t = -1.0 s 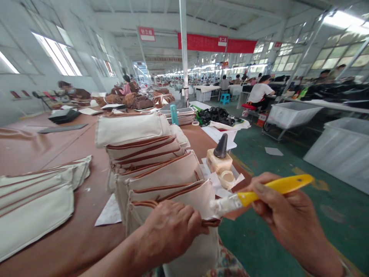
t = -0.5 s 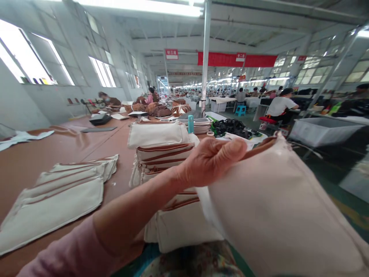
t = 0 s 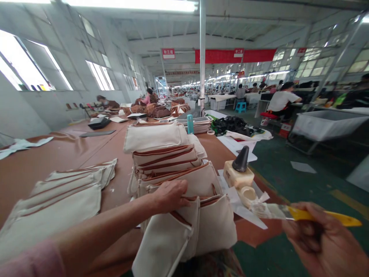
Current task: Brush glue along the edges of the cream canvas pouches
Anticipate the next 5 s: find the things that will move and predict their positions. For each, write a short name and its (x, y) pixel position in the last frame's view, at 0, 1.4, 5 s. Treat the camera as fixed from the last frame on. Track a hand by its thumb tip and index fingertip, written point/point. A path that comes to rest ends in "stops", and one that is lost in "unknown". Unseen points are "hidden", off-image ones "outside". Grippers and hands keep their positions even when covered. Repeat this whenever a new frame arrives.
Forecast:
yellow-handled glue brush: (306, 215) (270, 236) (299, 216)
cream canvas pouch with brown zipper: (167, 245) (185, 254) (98, 199)
cream canvas pouch with brown zipper: (210, 225) (210, 225) (197, 219)
left hand: (189, 205)/(184, 195) (205, 238)/(207, 240) (194, 211)/(196, 208)
right hand: (303, 205)/(305, 215) (270, 223)/(273, 235) (305, 210)/(304, 220)

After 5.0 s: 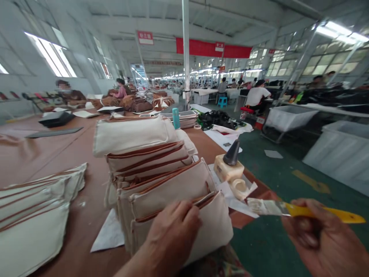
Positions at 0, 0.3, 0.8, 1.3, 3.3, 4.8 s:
yellow-handled glue brush: (303, 211) (321, 222) (285, 213) (274, 199) (357, 229) (272, 200)
cream canvas pouch with brown zipper: (196, 229) (196, 236) (201, 238) (208, 241) (215, 271) (234, 265)
left hand: (192, 220)/(193, 215) (218, 199)/(213, 201) (221, 211)/(224, 211) (227, 223)/(235, 217) (206, 198)/(196, 210) (247, 225)/(250, 231)
right hand: (308, 204)/(306, 214) (322, 213)/(323, 226) (288, 205)/(281, 210) (272, 190)/(266, 196) (351, 218)/(353, 233) (272, 188)/(269, 196)

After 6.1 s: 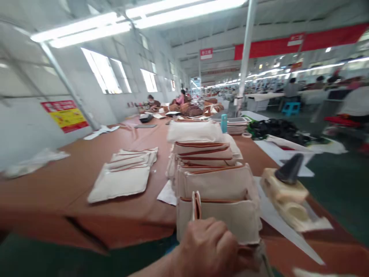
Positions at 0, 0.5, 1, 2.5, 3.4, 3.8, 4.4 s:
yellow-handled glue brush: hidden hidden (362, 238) (324, 221) (310, 221) (306, 215) (293, 218)
cream canvas pouch with brown zipper: (222, 250) (91, 185) (193, 172) stops
cream canvas pouch with brown zipper: (222, 215) (222, 215) (213, 210) (220, 212) (227, 213) (229, 215) (231, 220)
left hand: (254, 262)/(224, 254) (134, 156)/(130, 160) (218, 192)/(219, 190) (249, 202)/(244, 205) (250, 197)/(250, 212) (252, 202)/(249, 217) (248, 194)/(256, 220)

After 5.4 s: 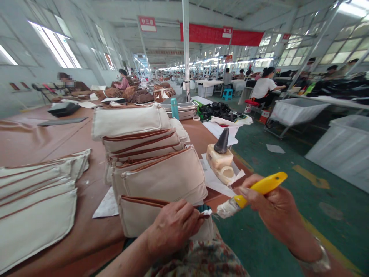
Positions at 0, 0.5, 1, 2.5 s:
yellow-handled glue brush: (252, 194) (266, 193) (280, 192) (246, 183)
cream canvas pouch with brown zipper: (161, 223) (193, 237) (165, 215) (168, 215)
left hand: (201, 219)/(196, 221) (231, 213)/(223, 211) (151, 194)/(157, 196) (186, 197)/(199, 184)

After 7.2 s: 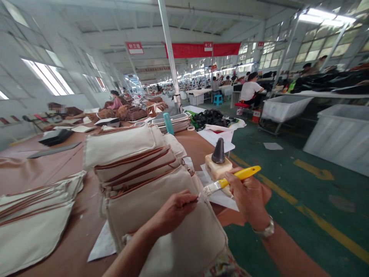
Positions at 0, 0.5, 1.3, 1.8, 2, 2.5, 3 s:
yellow-handled glue brush: (229, 181) (234, 185) (261, 186) (277, 186) (242, 180) (240, 193) (261, 194)
cream canvas pouch with brown zipper: (184, 242) (180, 256) (212, 224) (164, 219) (157, 226) (158, 232) (165, 235)
left hand: (199, 204)/(200, 213) (203, 230)/(196, 235) (245, 230)/(219, 230) (176, 192)/(169, 205) (166, 197)/(165, 188) (159, 198)/(165, 194) (169, 207)/(172, 208)

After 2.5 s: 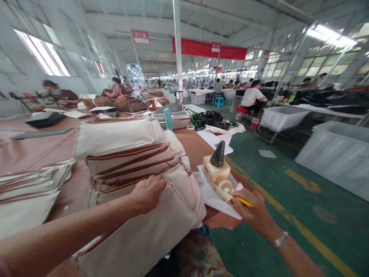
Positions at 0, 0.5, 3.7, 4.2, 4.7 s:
yellow-handled glue brush: (238, 199) (259, 201) hidden hidden (277, 212)
cream canvas pouch with brown zipper: (147, 231) (154, 234) outside stops
cream canvas pouch with brown zipper: (132, 198) (132, 198) (132, 198) (153, 211) (153, 208)
left hand: (154, 196)/(160, 193) (164, 208)/(167, 209) unknown
right hand: (235, 198)/(232, 197) (254, 198)/(253, 198) unknown

